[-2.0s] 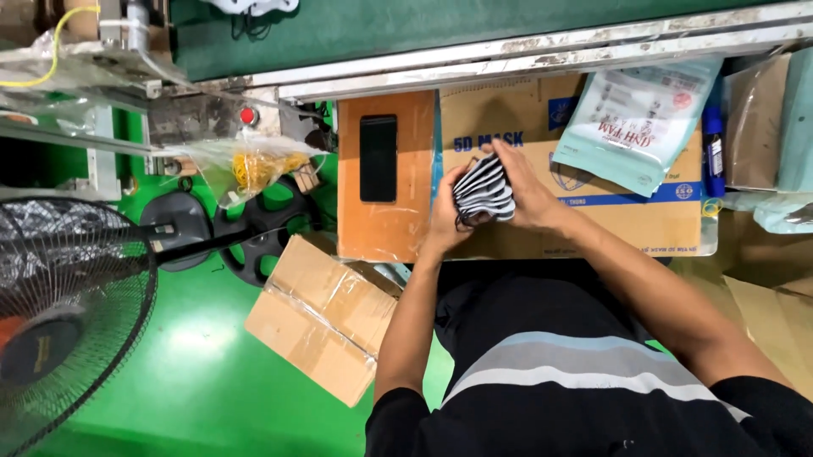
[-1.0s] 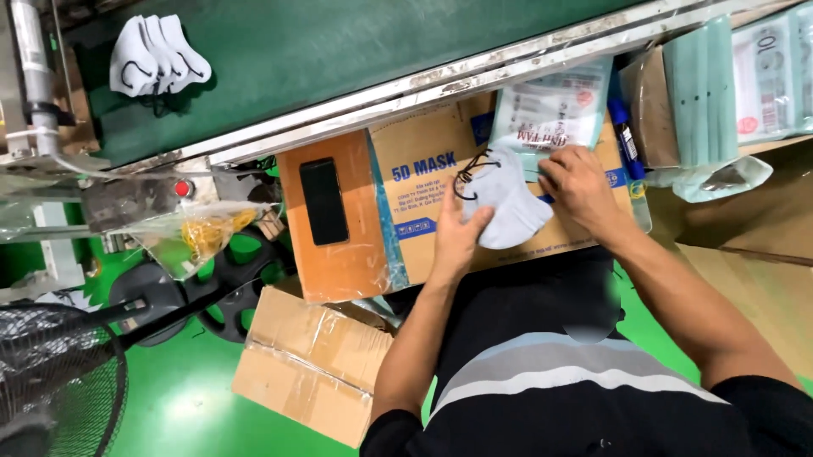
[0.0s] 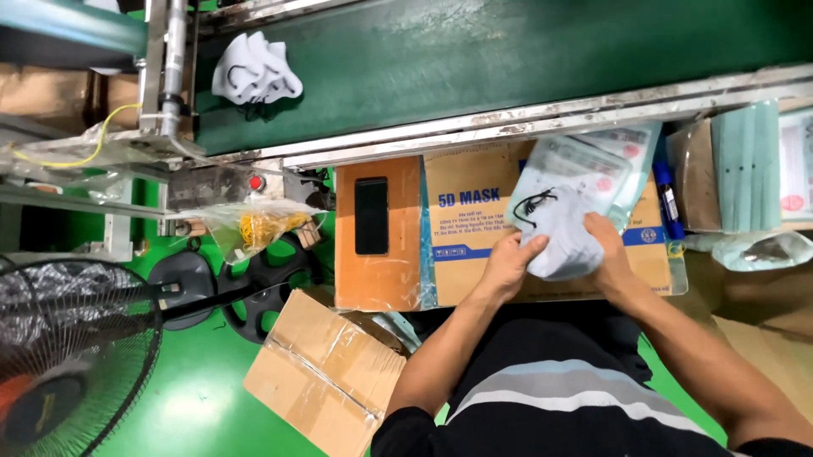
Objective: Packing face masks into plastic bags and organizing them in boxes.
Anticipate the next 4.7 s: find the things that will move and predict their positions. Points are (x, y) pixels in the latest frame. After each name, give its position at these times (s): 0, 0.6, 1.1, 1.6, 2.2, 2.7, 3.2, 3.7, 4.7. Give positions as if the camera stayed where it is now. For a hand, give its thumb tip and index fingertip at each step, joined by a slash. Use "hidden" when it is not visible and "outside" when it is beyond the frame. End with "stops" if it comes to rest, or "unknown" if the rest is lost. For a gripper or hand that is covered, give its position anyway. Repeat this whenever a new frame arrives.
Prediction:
stack of white face masks: (559, 234) (527, 256) (535, 274) (539, 249) (519, 253) (520, 262) (591, 294) (608, 311) (563, 300)
light teal printed plastic bag: (572, 188) (546, 198) (549, 209) (588, 190) (538, 251) (534, 266) (628, 301) (636, 315) (577, 303)
left hand: (541, 240)/(547, 229) (513, 248)/(509, 228) (511, 259)/(510, 243) (512, 264)/(509, 254) (477, 284)/(479, 265) (470, 283)/(468, 269) (600, 300)/(587, 272) (592, 300)/(594, 293) (535, 295)/(539, 289)
right hand: (570, 245)/(571, 229) (564, 235)/(597, 203) (592, 208)/(561, 214) (563, 232)/(564, 208) (510, 308)/(499, 287) (608, 343)/(585, 312) (617, 291)/(608, 272) (614, 292)/(610, 284) (575, 289)/(569, 275)

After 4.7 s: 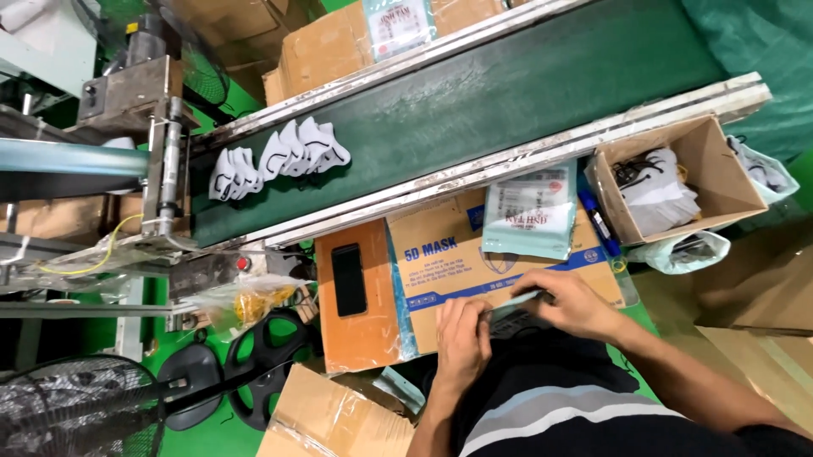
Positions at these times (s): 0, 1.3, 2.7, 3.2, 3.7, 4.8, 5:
stack of white face masks: (305, 150) (305, 150) (420, 279) (419, 281) (423, 266) (489, 290) (496, 297)
light teal printed plastic bag: (530, 212) (530, 212) (530, 212) (530, 212) (530, 212) (472, 248) (506, 244)
left hand: (487, 316)/(487, 309) (367, 219)/(359, 221) (428, 299)/(393, 254) (439, 297)/(415, 267) (426, 282)/(391, 266) (477, 290)/(471, 278) (494, 299)/(484, 283)
right hand: (525, 307)/(517, 294) (704, 44)/(715, 38) (452, 286)/(442, 260) (444, 311)/(433, 243) (536, 254)/(529, 238) (519, 269)/(536, 242) (518, 288)/(517, 270)

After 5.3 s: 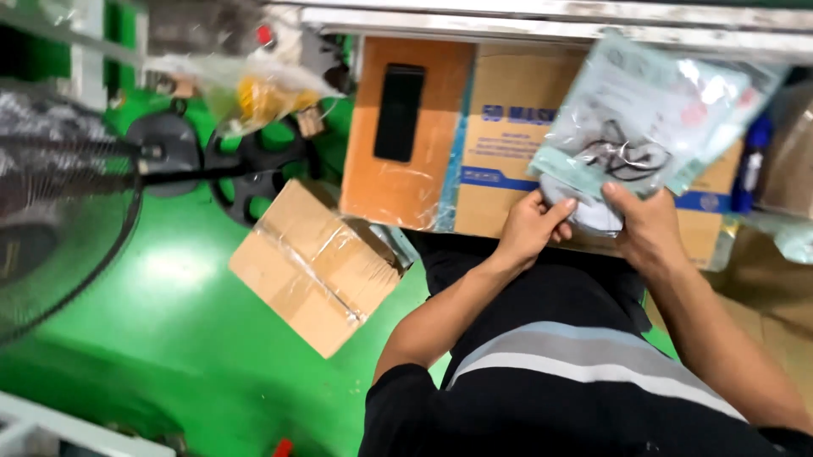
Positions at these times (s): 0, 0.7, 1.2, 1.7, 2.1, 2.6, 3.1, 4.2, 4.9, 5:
stack of white face masks: (603, 184) (588, 191) (600, 232) (609, 235) (608, 234) (611, 222) hidden hidden hidden hidden
light teal printed plastic bag: (639, 121) (585, 178) (593, 216) (594, 220) (591, 219) (586, 211) hidden hidden hidden hidden
stack of white face masks: outside outside outside outside outside outside outside (555, 137) (550, 130) (570, 132)
light teal printed plastic bag: (750, 102) (750, 102) (750, 102) (750, 102) (750, 102) (750, 102) (750, 102) (750, 102) (750, 102) (707, 88)
left hand: (571, 202)/(570, 203) (559, 186)/(560, 173) (578, 204)/(584, 189) (570, 203)/(582, 193) (564, 204)/(575, 193) (544, 189)/(548, 181) outside (510, 185)/(494, 94) (510, 149)/(491, 110) (525, 152)/(494, 107)
right hand: (608, 184)/(613, 161) (600, 221)/(620, 180) (613, 199)/(613, 181) (608, 199)/(608, 187) (613, 199)/(608, 182) (607, 189)/(598, 171) outside (527, 171)/(562, 98) (646, 154)/(654, 133) (653, 156)/(656, 137)

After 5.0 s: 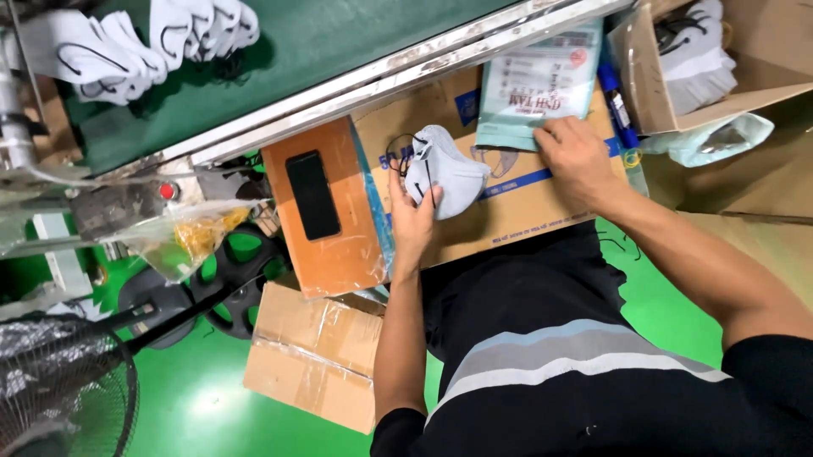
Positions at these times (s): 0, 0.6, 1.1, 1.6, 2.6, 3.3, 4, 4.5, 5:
stack of white face masks: (445, 171) (512, 183) (503, 202) (509, 219) (506, 224) (514, 236) (511, 233) (508, 235) hidden
light teal printed plastic bag: (539, 89) (529, 103) (499, 140) (517, 139) (505, 216) (515, 227) (512, 224) (509, 228) hidden
left hand: (438, 188)/(397, 160) (496, 183)/(498, 184) (486, 195)/(482, 183) (492, 211)/(484, 195) (483, 218)/(488, 205) (488, 226)/(489, 213) (477, 222)/(476, 211) (465, 222)/(464, 214) (389, 81)/(346, 41)
right hand: (546, 146)/(539, 131) (536, 125)/(545, 125) (525, 182)/(547, 158) (516, 194)/(515, 171) (510, 216)/(511, 181) (520, 208)/(514, 200) (525, 198)/(517, 188) (523, 192)/(515, 185) unknown

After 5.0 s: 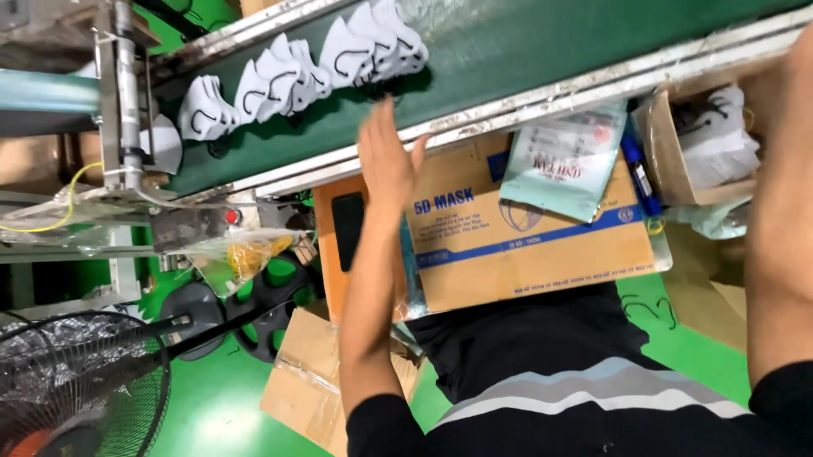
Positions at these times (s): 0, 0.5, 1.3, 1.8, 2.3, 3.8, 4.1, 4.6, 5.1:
stack of white face masks: (372, 47) (388, 45) (465, 240) (472, 225) (486, 225) (469, 217) (537, 204) (525, 220) (512, 253)
light teal printed plastic bag: (564, 160) (564, 160) (564, 160) (564, 160) (564, 160) (566, 152) (563, 154) (540, 177) (512, 211)
left hand: (426, 137)/(392, 102) (397, 60)/(399, 32) (450, 245)/(442, 211) (471, 252)/(424, 203) (480, 248)/(471, 233) (453, 223)/(418, 186) (513, 209)/(490, 184) (504, 219)/(509, 209) (491, 238)/(490, 230)

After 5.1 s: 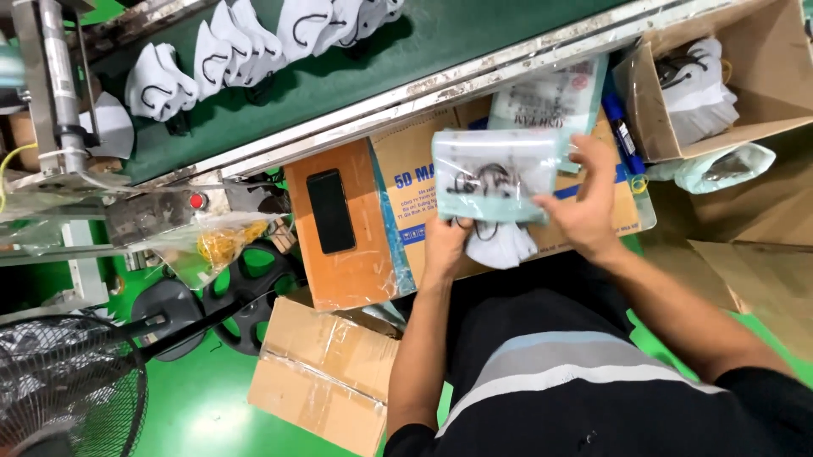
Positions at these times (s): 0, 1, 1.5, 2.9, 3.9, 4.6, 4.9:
stack of white face masks: (498, 226) (495, 184) (525, 253) (503, 255) hidden hidden hidden
light teal printed plastic bag: (495, 175) (492, 187) (521, 245) (501, 250) hidden hidden hidden
stack of white face masks: (238, 48) (238, 48) (238, 48) (238, 48) (348, 15) outside outside
left hand: (477, 213)/(475, 205) (435, 233)/(456, 205) (496, 254)/(501, 241) (483, 253)/(485, 247) (405, 51)/outside (362, 7)/outside outside
right hand: (533, 195)/(550, 159) (485, 244)/(479, 231) (517, 241)/(523, 204) (510, 241)/(504, 231) outside (538, 195)/(527, 187) (564, 223)/(556, 214)

